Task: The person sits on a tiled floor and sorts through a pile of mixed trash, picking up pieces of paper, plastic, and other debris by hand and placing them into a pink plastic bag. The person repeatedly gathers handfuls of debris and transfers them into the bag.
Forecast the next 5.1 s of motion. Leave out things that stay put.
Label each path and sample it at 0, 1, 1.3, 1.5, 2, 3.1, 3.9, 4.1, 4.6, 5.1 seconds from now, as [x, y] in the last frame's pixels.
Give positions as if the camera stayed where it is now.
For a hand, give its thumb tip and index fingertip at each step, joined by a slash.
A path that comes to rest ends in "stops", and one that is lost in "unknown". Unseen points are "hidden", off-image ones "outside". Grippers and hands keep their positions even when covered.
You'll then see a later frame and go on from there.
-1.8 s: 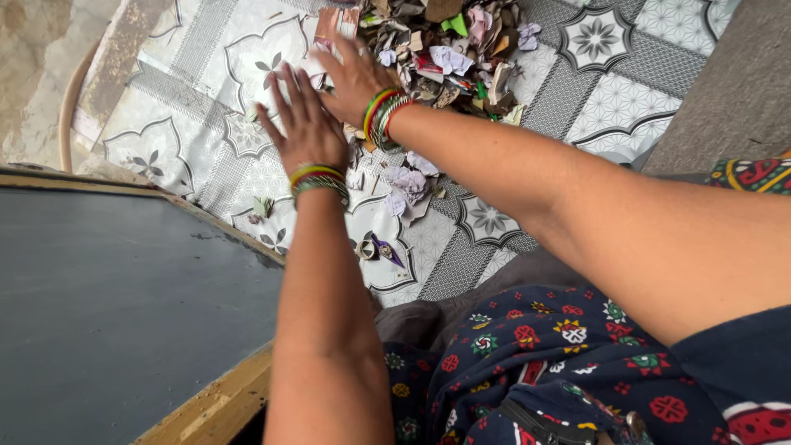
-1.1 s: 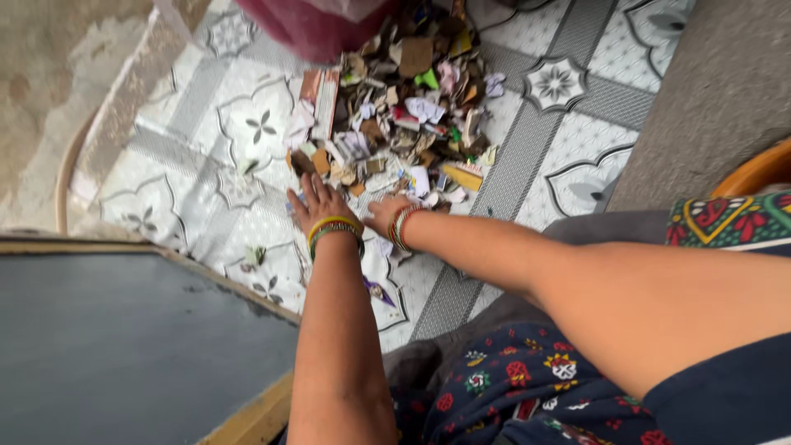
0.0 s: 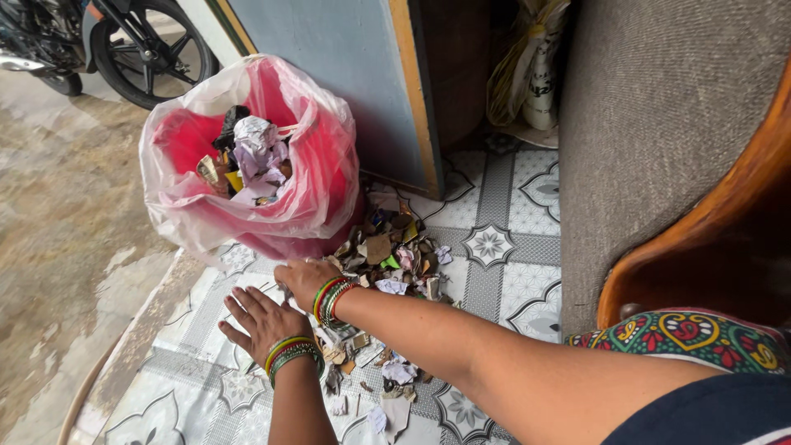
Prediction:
yellow cardboard strip: [434, 328] [434, 328] [434, 328] [434, 328] [434, 328] hidden [423, 311] [416, 313] hidden hidden
left hand: [281, 303]/[246, 287] [258, 218]/[221, 193] [263, 203]/[221, 178] [266, 196]/[221, 167] [302, 234]/[255, 191] [392, 361]/[365, 322] [413, 333]/[398, 305] [413, 327]/[395, 301] [411, 331]/[388, 305] [378, 325]/[354, 303]
right hand: [293, 288]/[284, 281] [236, 171]/[214, 114] [238, 174]/[211, 136] [257, 171]/[226, 137] [287, 219]/[264, 183] [395, 353]/[378, 320] [448, 321]/[430, 301] [427, 337]/[412, 309] [434, 328]/[429, 325] [386, 314]/[382, 309]

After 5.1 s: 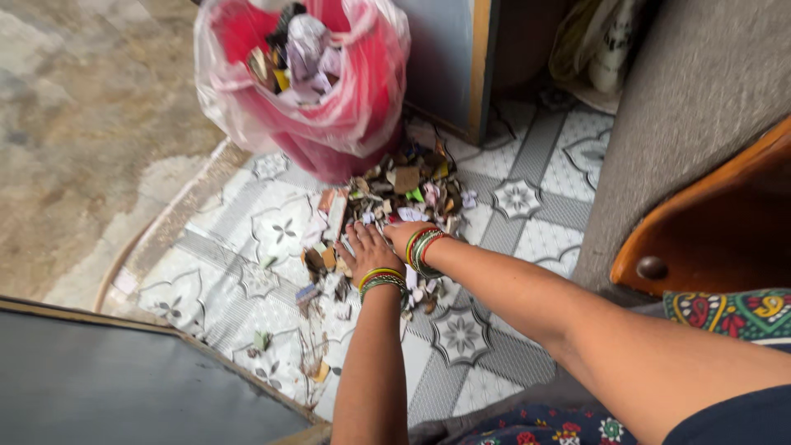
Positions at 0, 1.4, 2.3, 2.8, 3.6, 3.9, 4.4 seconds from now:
handful of lilac paper scraps: hidden [381, 269] [381, 269] [388, 273] [399, 258] [368, 247] [299, 172]
left hand: [385, 247]/[366, 223] [284, 151]/[237, 138] [359, 238]/[313, 219] [381, 250]/[340, 228] [382, 265]/[344, 244] [357, 243]/[320, 230] [291, 201]/[240, 204]
right hand: [394, 240]/[391, 237] [288, 135]/[269, 111] [407, 244]/[392, 220] [392, 269]/[399, 260] [416, 280]/[414, 278] [392, 267]/[385, 258] [330, 193]/[325, 191]

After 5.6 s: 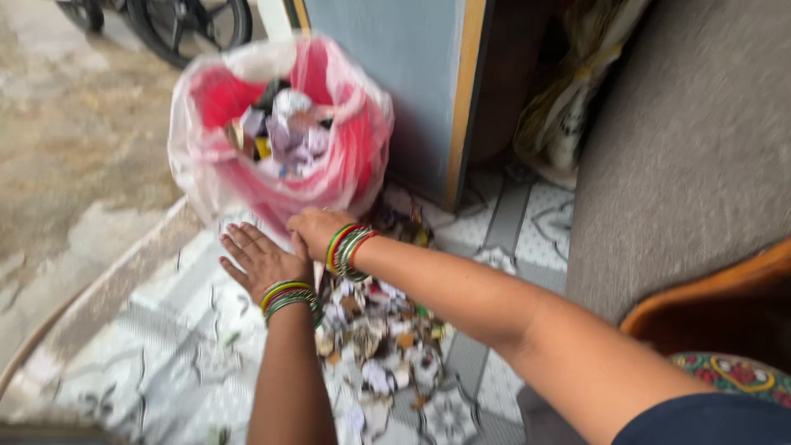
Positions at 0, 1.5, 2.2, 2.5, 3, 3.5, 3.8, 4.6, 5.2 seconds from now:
black plastic piece: hidden hidden [371, 374] [371, 374] hidden hidden hidden hidden [348, 279]
left hand: [294, 234]/[239, 223] [353, 280]/[303, 283] [287, 162]/[264, 168] [257, 116]/[208, 98] [307, 246]/[263, 237] [349, 299]/[310, 282] [349, 334]/[320, 320] [361, 347]/[341, 327] [362, 284]/[329, 265]
right hand: [300, 241]/[292, 230] [358, 292]/[365, 289] [296, 176]/[301, 173] [259, 122]/[262, 112] [303, 250]/[302, 241] [352, 302]/[343, 291] [351, 346]/[339, 327] [365, 347]/[358, 336] [363, 280]/[351, 266]

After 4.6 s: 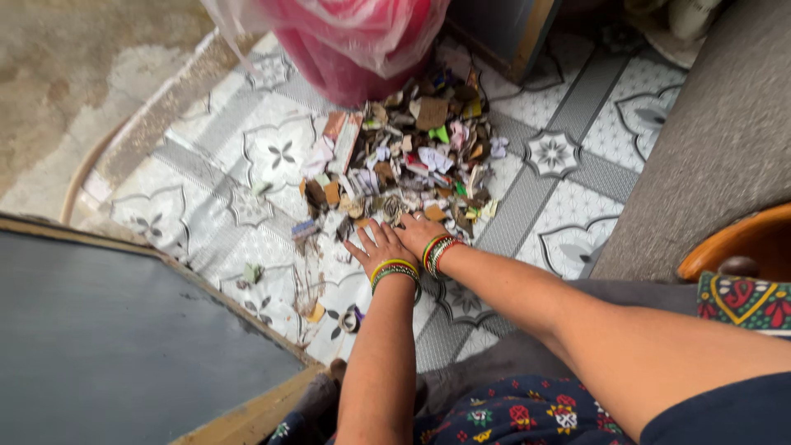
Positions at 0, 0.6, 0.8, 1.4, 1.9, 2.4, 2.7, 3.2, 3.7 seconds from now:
black plastic piece: hidden [394, 170] [382, 108] outside stops
left hand: [399, 243]/[381, 221] [407, 180]/[374, 156] [394, 118]/[360, 83] [348, 55]/[303, 21] [384, 172]/[343, 142] [404, 220]/[363, 193] [400, 214]/[359, 188] [404, 215]/[366, 188] [387, 176]/[343, 164]
right hand: [403, 244]/[397, 233] [408, 177]/[397, 160] [395, 119]/[382, 100] [355, 66]/[348, 37] [387, 212]/[391, 189] [436, 257]/[430, 248] [425, 241]/[432, 237] [416, 233]/[422, 235] [394, 183]/[400, 183]

